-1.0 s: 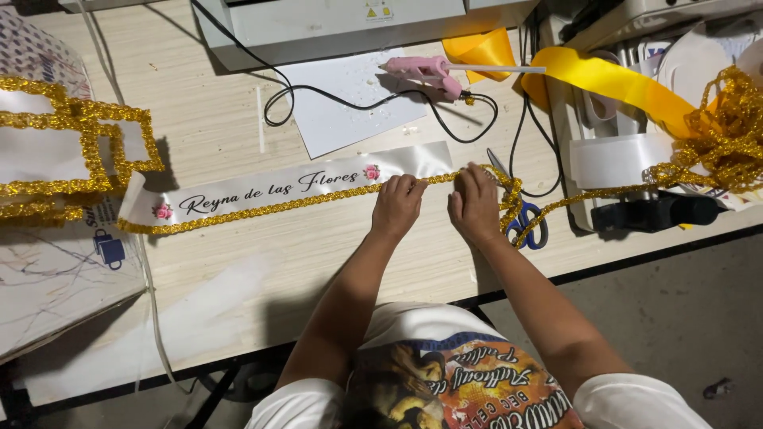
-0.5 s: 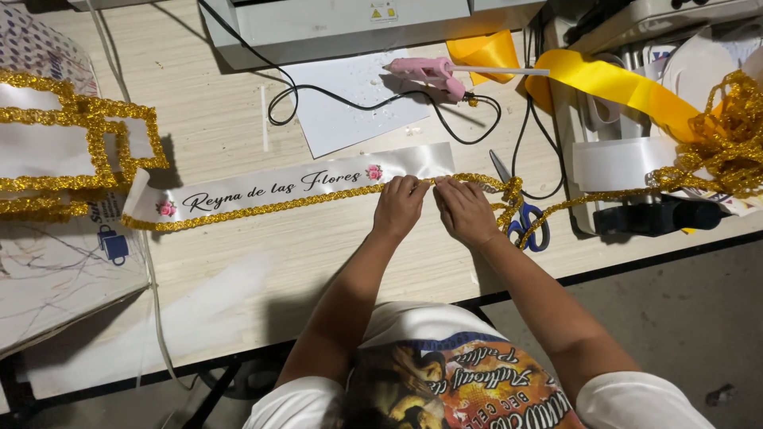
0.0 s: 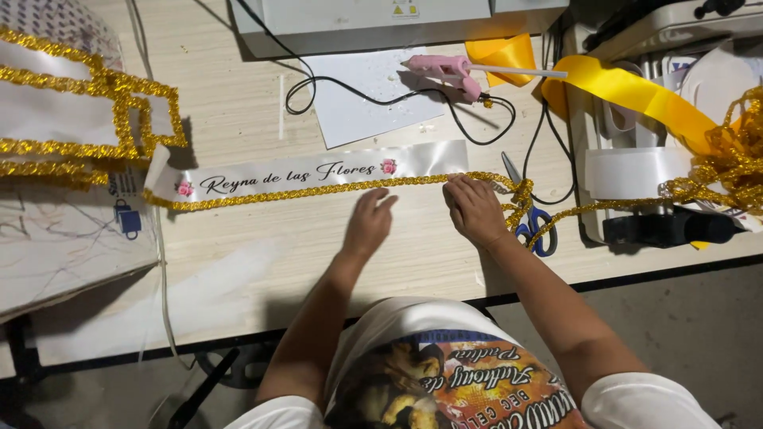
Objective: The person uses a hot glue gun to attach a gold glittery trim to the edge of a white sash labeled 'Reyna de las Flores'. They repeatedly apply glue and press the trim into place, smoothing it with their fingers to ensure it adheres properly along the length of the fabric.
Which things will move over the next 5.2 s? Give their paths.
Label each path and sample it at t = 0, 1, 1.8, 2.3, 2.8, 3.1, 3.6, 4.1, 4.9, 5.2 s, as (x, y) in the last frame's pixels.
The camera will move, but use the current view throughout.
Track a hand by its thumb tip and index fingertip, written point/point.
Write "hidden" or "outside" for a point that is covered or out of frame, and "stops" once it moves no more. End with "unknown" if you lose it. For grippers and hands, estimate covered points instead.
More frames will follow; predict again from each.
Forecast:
white lettered satin sash: (308, 174) (308, 174) (308, 174) (308, 174) (308, 174) (308, 174) (308, 174) (308, 174) (313, 193) (315, 185)
gold glitter trim: (374, 184) (379, 183) (379, 183) (379, 184) (378, 185) (379, 185) (377, 185) (377, 182) (381, 198) (379, 187)
left hand: (389, 209)/(397, 197) (381, 209)/(381, 192) (381, 207)/(382, 192) (381, 207)/(383, 193) (380, 207)/(382, 193) (380, 207)/(382, 192) (378, 207)/(379, 193) (378, 206)/(381, 194) (447, 182)/(465, 193) (450, 165)/(455, 178)
right hand: (453, 201)/(449, 181) (392, 212)/(389, 190) (416, 173)/(418, 161) (499, 161)/(502, 147) (498, 179)/(496, 166) (468, 185)/(466, 171) (426, 199)/(425, 185) (479, 196)/(478, 182) (477, 183)/(479, 173) (528, 192)/(538, 181)

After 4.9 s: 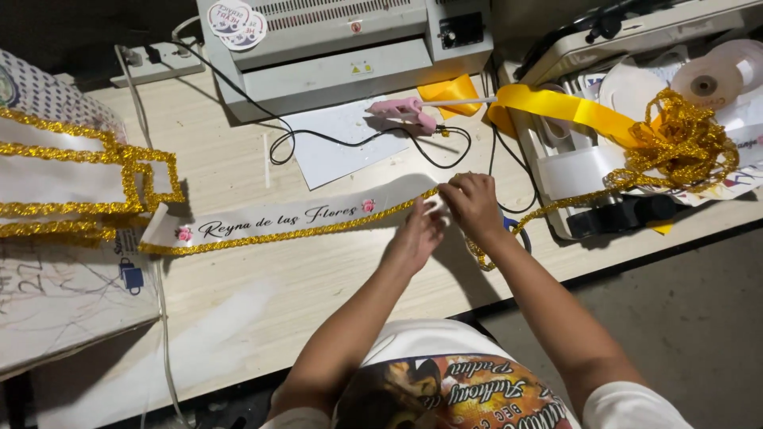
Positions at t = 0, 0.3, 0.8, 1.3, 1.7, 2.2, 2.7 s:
white lettered satin sash: (296, 218) (295, 213) (288, 219) (286, 212) (281, 208) (279, 193) (293, 196)
gold glitter trim: (360, 222) (357, 212) (333, 209) (335, 197) (338, 196) (333, 181) (343, 186)
blue-handled scissors: (508, 223) (508, 223) (494, 221) (493, 218) (549, 198) (436, 249) (438, 221)
left hand: (417, 198)/(436, 206) (416, 183)/(423, 194) (370, 162)/(378, 168) (382, 166)/(382, 166) (395, 165)/(395, 165) (387, 152)/(385, 141) (409, 162)/(406, 152)
right hand: (442, 195)/(442, 185) (487, 195)/(494, 185) (504, 248)/(508, 234) (494, 248)/(510, 243) (519, 223)/(522, 205) (450, 296)/(425, 269) (452, 270)/(423, 245)

